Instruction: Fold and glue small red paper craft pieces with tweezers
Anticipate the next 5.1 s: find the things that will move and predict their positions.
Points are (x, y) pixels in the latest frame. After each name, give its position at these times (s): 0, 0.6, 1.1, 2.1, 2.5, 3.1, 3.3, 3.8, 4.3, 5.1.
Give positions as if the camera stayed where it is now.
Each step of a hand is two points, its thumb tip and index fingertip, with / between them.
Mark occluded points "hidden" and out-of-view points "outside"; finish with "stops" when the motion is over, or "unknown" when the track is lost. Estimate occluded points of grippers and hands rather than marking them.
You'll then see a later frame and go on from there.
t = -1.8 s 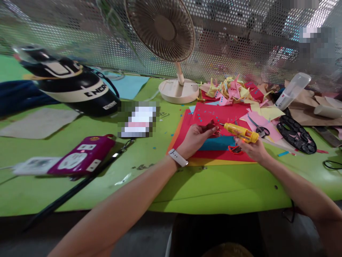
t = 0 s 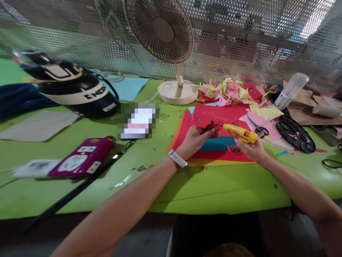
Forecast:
yellow hot glue gun: (240, 132) (240, 132) (240, 135) (294, 150) (289, 148) stops
folded red paper piece with blue dots: (209, 127) (209, 127) (208, 123) (195, 117) (190, 116) (189, 116) (185, 115) stops
metal tweezers: hidden hidden hidden (239, 131) (240, 130) (241, 119) (237, 115) (221, 114) (217, 118) (218, 119)
left hand: (219, 130)/(218, 130) (220, 130)/(218, 132) (216, 130)/(216, 129) (210, 121)/(208, 120) (205, 118)/(202, 118) (202, 117)/(200, 118) (199, 116)/(197, 116) stops
right hand: (234, 140)/(232, 139) (234, 139)/(232, 140) (239, 141)/(242, 141) (285, 135)/(281, 127) (243, 134)/(238, 135) (232, 120)/(235, 125) (230, 113)/(229, 118) (211, 116)/(211, 120) (209, 119)/(209, 122) (209, 120)/(209, 122)

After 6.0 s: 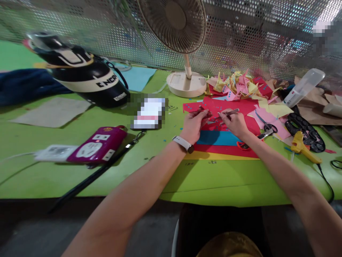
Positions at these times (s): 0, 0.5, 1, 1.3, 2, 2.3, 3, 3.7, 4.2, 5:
folded red paper piece with blue dots: (194, 109) (194, 108) (210, 114) stops
metal tweezers: (229, 113) (235, 108) (249, 108) (251, 110) (251, 110) (251, 110) (252, 111) stops
left hand: (209, 110)/(207, 111) (210, 110)/(207, 111) (220, 115)/(219, 114) (224, 117)/(223, 112) (224, 118)/(224, 115) (225, 118)/(224, 114) (225, 119)/(223, 115) stops
right hand: (219, 113)/(218, 117) (224, 104)/(225, 111) (241, 98)/(238, 108) (244, 101)/(241, 110) (245, 102)/(243, 110) (246, 101)/(243, 110) (245, 102)/(242, 111) (246, 102)/(243, 110) (246, 104)/(243, 107) (244, 104)/(242, 111)

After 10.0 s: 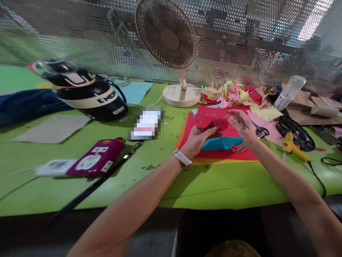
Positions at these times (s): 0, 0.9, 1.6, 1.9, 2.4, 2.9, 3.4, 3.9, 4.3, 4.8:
folded red paper piece with blue dots: (209, 122) (211, 121) (212, 120) (212, 120) (213, 119) (213, 119) (213, 119) (204, 119) stops
left hand: (218, 128)/(219, 125) (219, 129)/(218, 124) (214, 124)/(216, 127) (217, 125)/(220, 126) (216, 125)/(219, 123) (215, 123)/(217, 122) (215, 123)/(217, 122) (210, 118)/(210, 119) stops
right hand: (228, 116)/(230, 114) (224, 122)/(229, 115) (225, 121)/(229, 115) (223, 121)/(229, 115) (222, 123)/(223, 112) (223, 128)/(223, 108) (225, 126)/(224, 111) (240, 109)/(233, 112) (234, 113)/(236, 110) (233, 114)/(235, 107)

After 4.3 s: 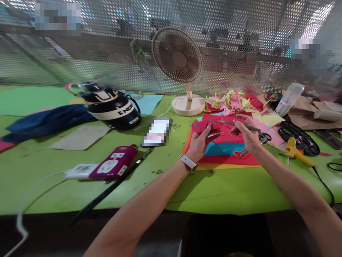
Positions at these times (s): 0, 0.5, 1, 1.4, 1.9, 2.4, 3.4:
folded red paper piece with blue dots: (205, 125) (206, 125) (206, 125) (206, 125) (208, 126) (214, 127) (254, 105)
metal tweezers: (240, 126) (240, 126) (240, 126) (238, 126) (239, 126) (248, 125) (262, 114)
left hand: (213, 126)/(213, 126) (214, 125)/(213, 126) (212, 125)/(213, 126) (213, 125)/(214, 127) (216, 127)/(216, 127) (219, 130)/(219, 129) (221, 134)/(218, 127)
right hand: (235, 120)/(237, 117) (234, 121)/(236, 115) (235, 121)/(237, 116) (234, 121)/(235, 116) (235, 120)/(236, 114) (238, 116)/(236, 119) (255, 113)/(255, 115)

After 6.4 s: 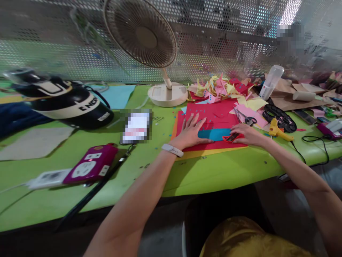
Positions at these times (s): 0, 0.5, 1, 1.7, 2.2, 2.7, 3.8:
orange utility knife: (232, 137) (244, 123) (249, 120) stops
blue paper strip: (214, 134) (214, 134) (210, 125) (205, 122) (214, 120) (218, 130) (206, 101)
left hand: (212, 141)/(205, 118) (212, 137)/(204, 119) (208, 130)/(200, 116) (198, 117)/(196, 119) (205, 119)/(203, 122) unknown
right hand: (233, 143)/(229, 135) (244, 127)/(242, 123) (228, 139)/(224, 131) (223, 123)/(221, 124) (226, 118)/(222, 119) (223, 139)/(222, 139) (224, 150)/(219, 137)

